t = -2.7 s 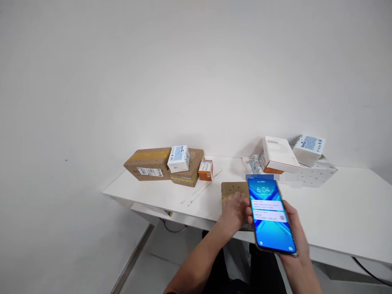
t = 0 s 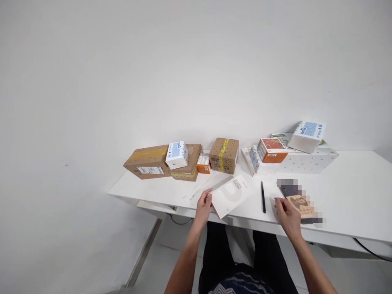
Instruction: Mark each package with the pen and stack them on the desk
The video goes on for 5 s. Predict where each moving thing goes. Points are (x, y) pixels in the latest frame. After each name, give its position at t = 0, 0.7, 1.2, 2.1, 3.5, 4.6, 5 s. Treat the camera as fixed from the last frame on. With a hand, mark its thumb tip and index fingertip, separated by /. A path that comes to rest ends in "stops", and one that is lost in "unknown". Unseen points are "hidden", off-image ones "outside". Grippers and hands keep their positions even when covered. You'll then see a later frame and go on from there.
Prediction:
flat white box: (232, 195) (233, 193) (235, 193) (239, 204) (246, 197) (251, 195) (249, 193)
black pen: (263, 197) (263, 197) (263, 197) (263, 197) (276, 193) (296, 191) (270, 182)
left hand: (211, 194)/(212, 190) (216, 192)/(209, 184) (214, 195)/(212, 189) (217, 211)/(212, 203) (224, 204)/(220, 195) (240, 204)/(245, 196) (243, 203)/(245, 193)
right hand: (276, 200)/(275, 201) (271, 197)/(269, 196) (255, 192)/(255, 187) (256, 214)/(258, 206) (272, 200)/(270, 195) (281, 182)/(278, 186) (252, 175)/(251, 185)

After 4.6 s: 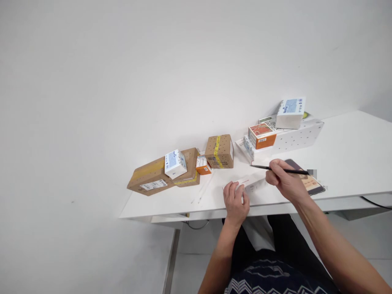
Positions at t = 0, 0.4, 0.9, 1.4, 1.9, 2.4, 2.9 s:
smartphone with a banknote in its case: (306, 178) (306, 178) (306, 178) (306, 178) (306, 178) (306, 178) (296, 174)
black pen: (279, 169) (260, 167) (257, 169) (256, 170) (281, 172) (270, 182) (269, 183)
right hand: (271, 163)/(270, 168) (246, 164)/(248, 173) (244, 168)/(248, 178) (244, 168)/(249, 179) (274, 164)/(267, 172) (271, 178)/(263, 173) (287, 175)/(296, 167)

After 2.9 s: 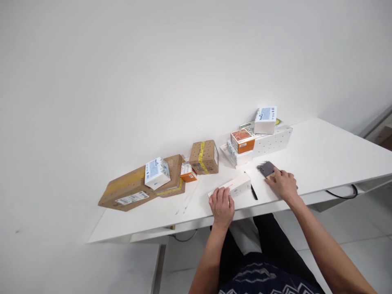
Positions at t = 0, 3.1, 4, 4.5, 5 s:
smartphone with a banknote in its case: (274, 176) (279, 183) (284, 186) stops
flat white box: (232, 188) (198, 151) stops
orange printed carton: (243, 141) (243, 141) (242, 153) (232, 199) (236, 194)
left hand: (228, 196)/(228, 188) (191, 168)/(192, 157) (206, 231)/(210, 219) (238, 215)/(216, 190) (231, 194)/(228, 187)
right hand: (267, 178)/(274, 169) (275, 184)/(275, 178) (247, 158)/(247, 151) (244, 193)/(235, 196) (247, 196)/(242, 193)

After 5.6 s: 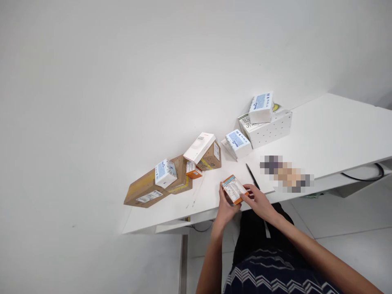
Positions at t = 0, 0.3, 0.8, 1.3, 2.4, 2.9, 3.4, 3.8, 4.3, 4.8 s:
left hand: (242, 203)/(221, 183) (234, 200)/(216, 182) (223, 196)/(222, 187) (227, 188)/(217, 177) (226, 195)/(225, 184) (224, 195)/(218, 180) (220, 191)/(216, 181) (222, 195)/(224, 186) (229, 195)/(226, 187) (229, 195)/(226, 188)
right hand: (242, 194)/(241, 189) (236, 194)/(235, 187) (240, 185)/(236, 185) (233, 185)/(232, 176) (236, 184)/(237, 178) (238, 179)/(237, 181) (236, 184)/(233, 177) (235, 189)/(230, 184) (235, 190)/(230, 185) (249, 178)/(248, 170)

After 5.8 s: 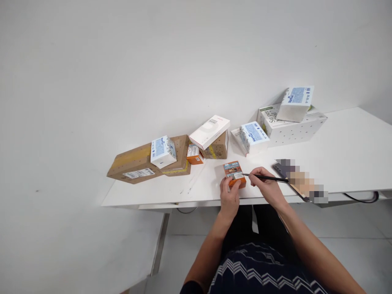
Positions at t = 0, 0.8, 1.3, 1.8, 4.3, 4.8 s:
smartphone with a banknote in its case: (298, 180) (298, 180) (298, 180) (298, 180) (246, 195) (263, 192)
black pen: (266, 177) (256, 177) (254, 176) (258, 175) stops
right hand: (249, 175)/(251, 176) (241, 177)/(243, 179) (239, 177)/(241, 180) (244, 173)/(246, 177) (247, 183)/(230, 184) (263, 182)/(246, 179)

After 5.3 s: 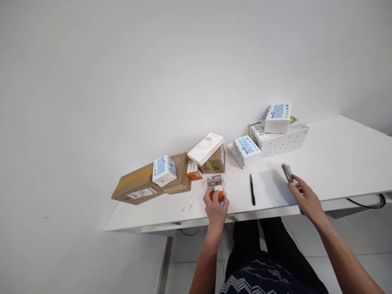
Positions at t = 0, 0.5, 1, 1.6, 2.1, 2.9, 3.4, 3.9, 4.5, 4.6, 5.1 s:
orange printed carton: (216, 188) (206, 175) stops
blue and white tissue pack: (247, 150) (247, 150) (246, 149) (247, 187) (227, 195) (234, 195) (231, 200) (230, 197) stops
left hand: (222, 196)/(220, 190) (213, 184)/(209, 179) (228, 197)/(228, 193) (219, 194)/(218, 183) (235, 204)/(214, 189) (235, 204)/(230, 196) (226, 210)/(221, 194) (227, 203)/(222, 191) (217, 205)/(217, 194) (213, 202)/(216, 193) (217, 198)/(216, 187)
right hand: (288, 183)/(289, 176) (283, 180)/(289, 172) (240, 159)/(249, 147) (264, 194)/(258, 184) (253, 209)/(249, 199) (253, 205)/(250, 196) (249, 205)/(244, 202) (238, 205)/(237, 192) (242, 208)/(239, 194) (244, 204)/(239, 194) (241, 213)/(234, 202)

